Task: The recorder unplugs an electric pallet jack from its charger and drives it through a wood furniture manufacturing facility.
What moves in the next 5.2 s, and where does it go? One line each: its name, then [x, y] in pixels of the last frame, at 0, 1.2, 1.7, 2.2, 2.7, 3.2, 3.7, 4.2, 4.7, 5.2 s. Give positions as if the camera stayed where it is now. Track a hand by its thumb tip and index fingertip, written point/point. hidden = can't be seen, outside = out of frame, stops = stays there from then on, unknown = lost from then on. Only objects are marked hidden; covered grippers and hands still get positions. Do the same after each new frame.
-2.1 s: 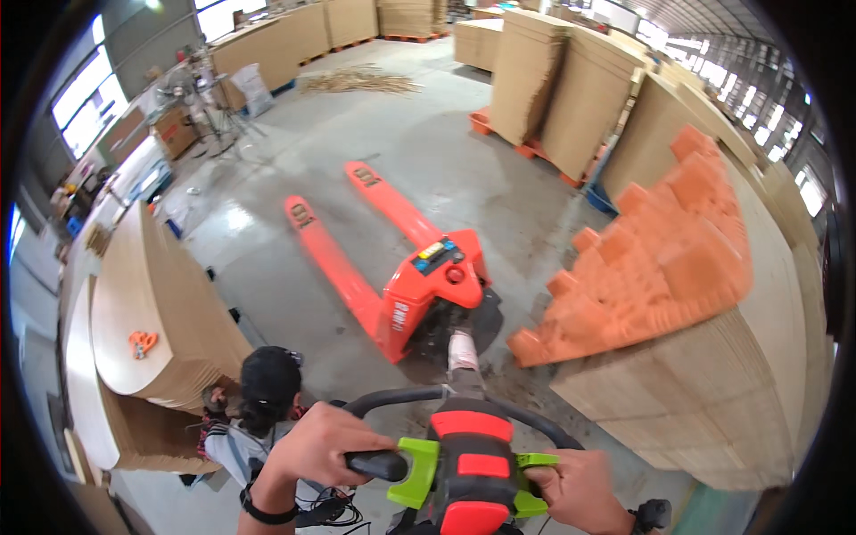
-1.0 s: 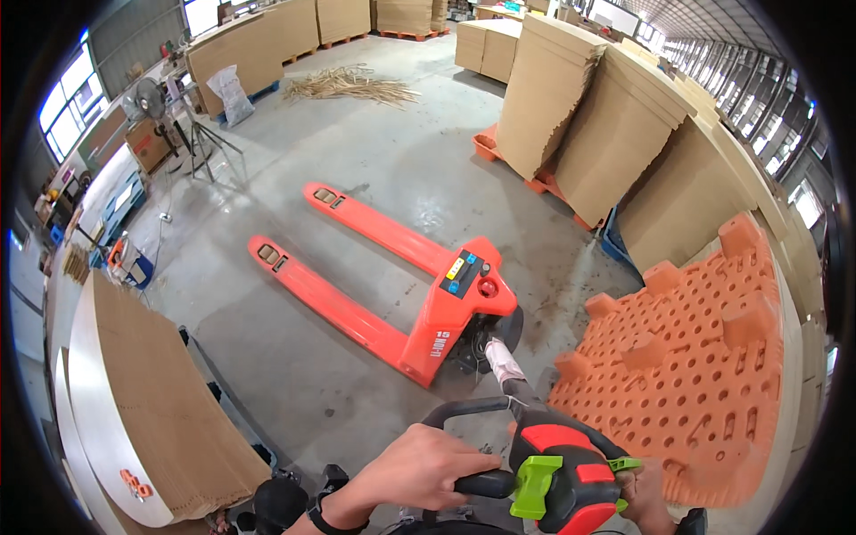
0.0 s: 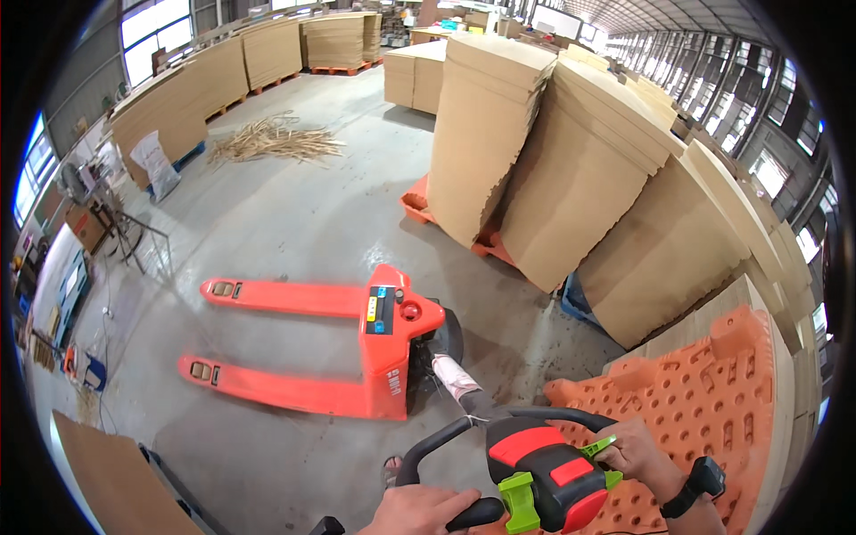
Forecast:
red electric pallet jack: [388, 328] [364, 135] [347, 99] [312, 103] [295, 87] [271, 84] [258, 71] [237, 80] [221, 79] [203, 85]
left hand: [462, 530]/[480, 496] [443, 189]/[442, 166] [394, 124]/[390, 114] [368, 109]/[361, 102] [341, 83]/[333, 79] [309, 69]/[303, 67] [285, 60]/[278, 60] [261, 65]/[253, 66] [244, 67]/[236, 68] [228, 67]/[221, 70]
right hand: [595, 452]/[593, 457] [494, 152]/[495, 159] [428, 100]/[432, 107] [394, 81]/[397, 86] [353, 64]/[356, 69] [313, 52]/[323, 55] [280, 50]/[289, 55] [250, 59]/[258, 61] [228, 61]/[234, 64] [206, 73]/[207, 77]

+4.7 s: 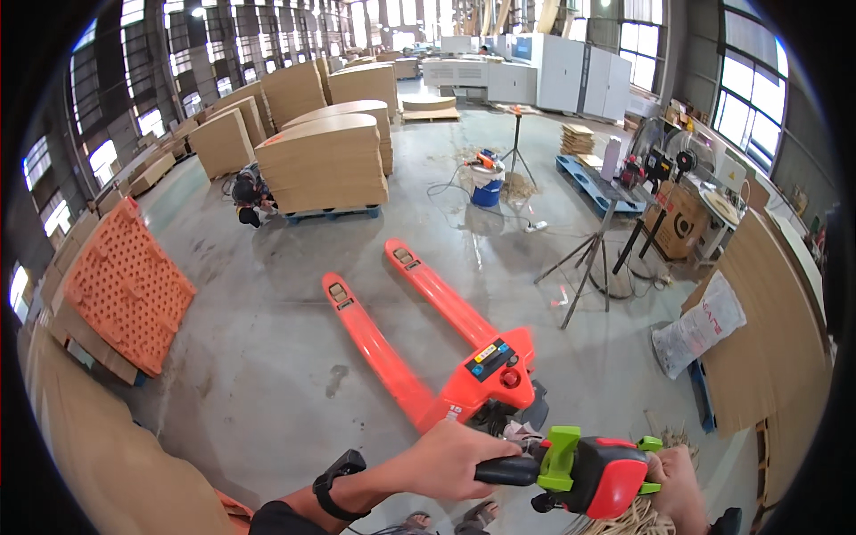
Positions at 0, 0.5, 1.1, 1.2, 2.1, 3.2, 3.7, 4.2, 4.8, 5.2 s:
red electric pallet jack: [491, 376] [552, 322] [554, 273] [554, 267] [596, 222] [579, 233] [563, 243] [543, 218] [500, 221] [474, 235]
left hand: [491, 482]/[518, 455] [620, 448]/[623, 414] [709, 360]/[693, 310] [708, 350]/[692, 300] [686, 248]/[662, 228] [686, 270]/[669, 251] [679, 277]/[664, 255] [677, 289]/[659, 268] [658, 315]/[639, 298] [641, 302]/[628, 284]
right hand: [645, 449]/[648, 480] [693, 367]/[695, 376] [693, 253]/[679, 250] [688, 247]/[674, 245] [626, 184]/[613, 183] [643, 208]/[628, 206] [638, 206]/[620, 210] [630, 217]/[615, 215] [621, 220]/[607, 218] [606, 212]/[594, 215]

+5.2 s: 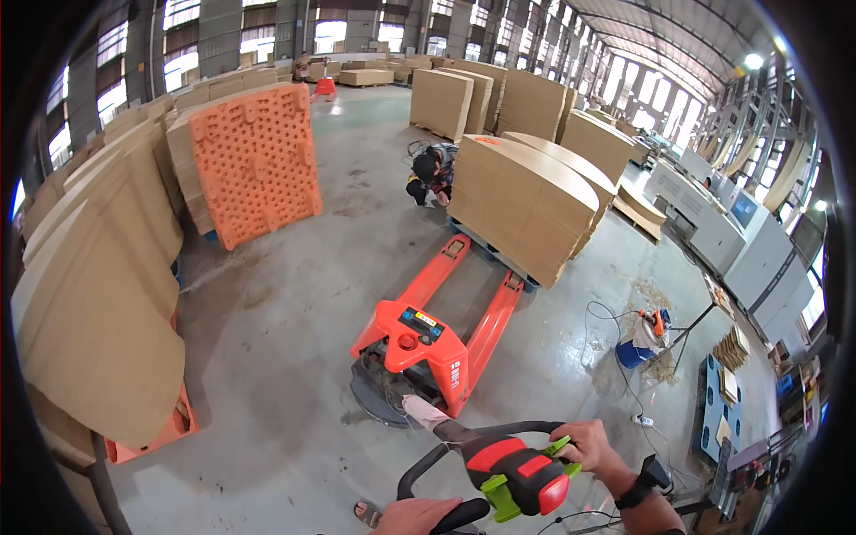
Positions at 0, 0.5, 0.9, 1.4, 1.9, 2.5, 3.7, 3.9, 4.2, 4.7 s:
red electric pallet jack: [413, 340] [395, 309] [392, 269] [376, 234] [353, 227] [366, 201] [395, 167] [393, 163] [394, 162] [417, 160]
left hand: [445, 526]/[458, 506] [406, 496]/[422, 467] [322, 427]/[344, 401] [290, 367]/[310, 345] [271, 318]/[291, 307] [260, 281]/[275, 276] [293, 218]/[303, 214] [306, 206]/[315, 202] [319, 204]/[325, 200] [338, 198]/[344, 194]
right hand: [553, 452]/[556, 441] [527, 424]/[534, 417] [461, 392]/[479, 392] [422, 342]/[440, 352] [423, 366]/[422, 360] [355, 339]/[356, 344] [353, 244]/[355, 258] [369, 242]/[369, 252] [375, 235]/[375, 245] [391, 229]/[392, 239]

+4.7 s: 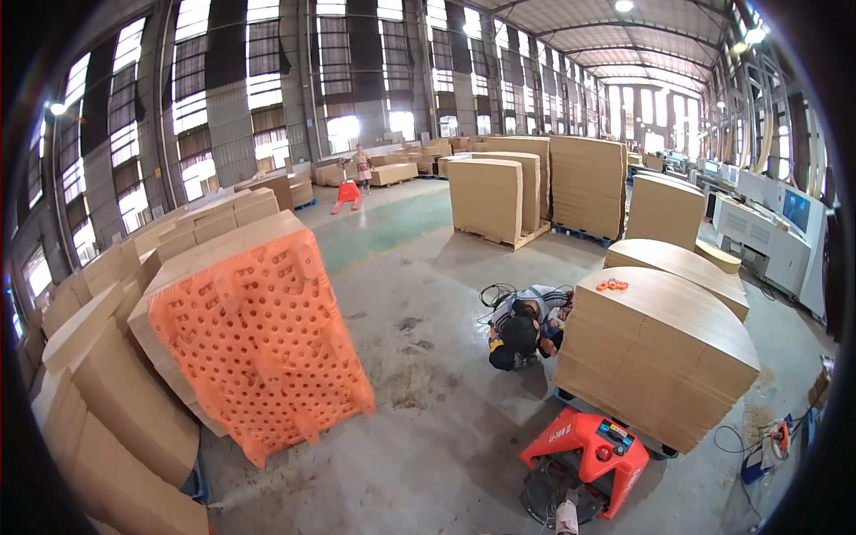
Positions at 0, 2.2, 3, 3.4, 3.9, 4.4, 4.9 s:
red electric pallet jack: [603, 449] [569, 408] [611, 414] [652, 432] [657, 441] [639, 430] [624, 406]
left hand: outside outside outside outside outside [442, 524]/[460, 525] [451, 488]/[465, 488]

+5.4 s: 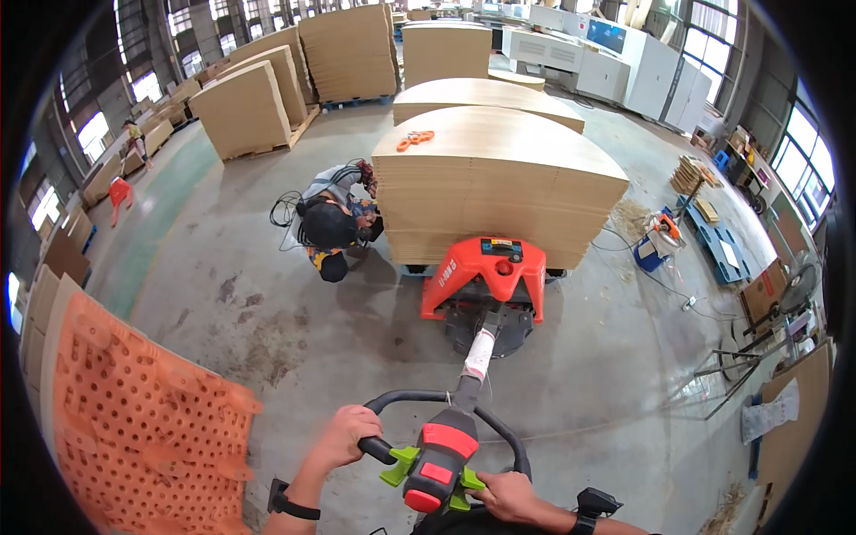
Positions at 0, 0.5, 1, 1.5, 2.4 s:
red electric pallet jack: [499, 267] [495, 271] [511, 255] [521, 245] [490, 278]
left hand: [364, 444]/[377, 440] [382, 443]/[393, 437] [410, 454]/[420, 445] [526, 464]/[529, 447] [513, 455]/[505, 439]
right hand: [468, 490]/[477, 484] [490, 479]/[492, 476] [522, 484]/[527, 472] [629, 433]/[626, 418] [651, 398]/[645, 381]

